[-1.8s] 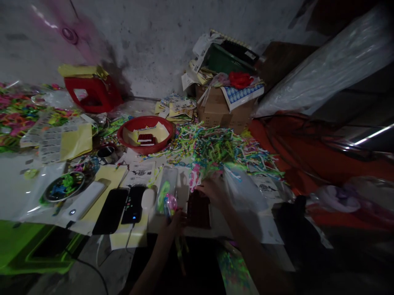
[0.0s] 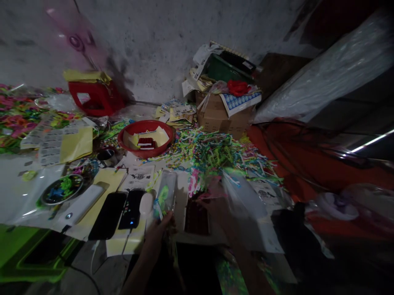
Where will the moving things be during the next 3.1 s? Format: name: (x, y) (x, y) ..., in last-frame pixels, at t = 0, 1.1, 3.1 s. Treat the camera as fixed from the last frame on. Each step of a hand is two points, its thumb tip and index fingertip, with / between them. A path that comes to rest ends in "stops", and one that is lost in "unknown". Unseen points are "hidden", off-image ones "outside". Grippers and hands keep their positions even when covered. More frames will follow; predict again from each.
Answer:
pink plastic stick: (207, 193) (197, 183) (196, 182)

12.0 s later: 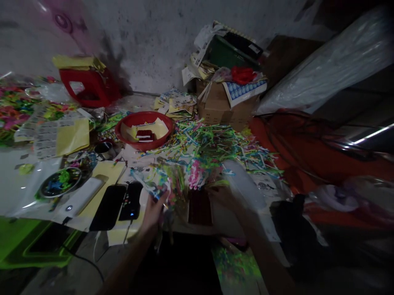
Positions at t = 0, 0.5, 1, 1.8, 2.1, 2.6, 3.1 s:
bundle of multicolored plastic sticks: (161, 188) (170, 194) (169, 191) stops
pink plastic stick: hidden (184, 208) (187, 205) (222, 188) (218, 184) (213, 184) (210, 178)
left hand: (170, 192)/(164, 190) (185, 214)/(182, 214) (187, 212)/(185, 215) (183, 211)/(186, 209) (183, 211)/(184, 209) (180, 211)/(182, 208) (184, 213)/(186, 211)

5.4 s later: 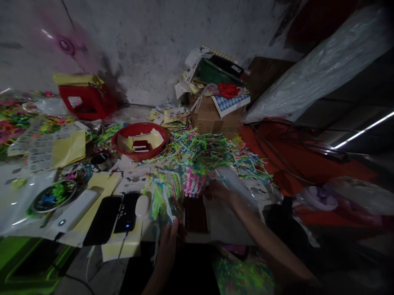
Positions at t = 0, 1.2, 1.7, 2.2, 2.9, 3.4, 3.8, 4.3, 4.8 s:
light blue plastic stick: hidden hidden hidden (160, 229) (184, 233) (224, 202) (219, 190) (214, 185) (213, 183)
light green plastic stick: hidden hidden hidden hidden hidden hidden hidden (148, 200) (172, 199)
left hand: (177, 221)/(180, 226) (152, 264)/(156, 235) unknown

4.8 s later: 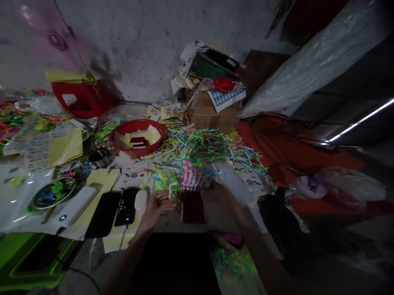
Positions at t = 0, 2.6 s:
light green plastic stick: (170, 191) (157, 192)
left hand: (173, 199)/(167, 194) (170, 202)/(166, 206)
right hand: (206, 188)/(206, 188) (192, 198)/(195, 202)

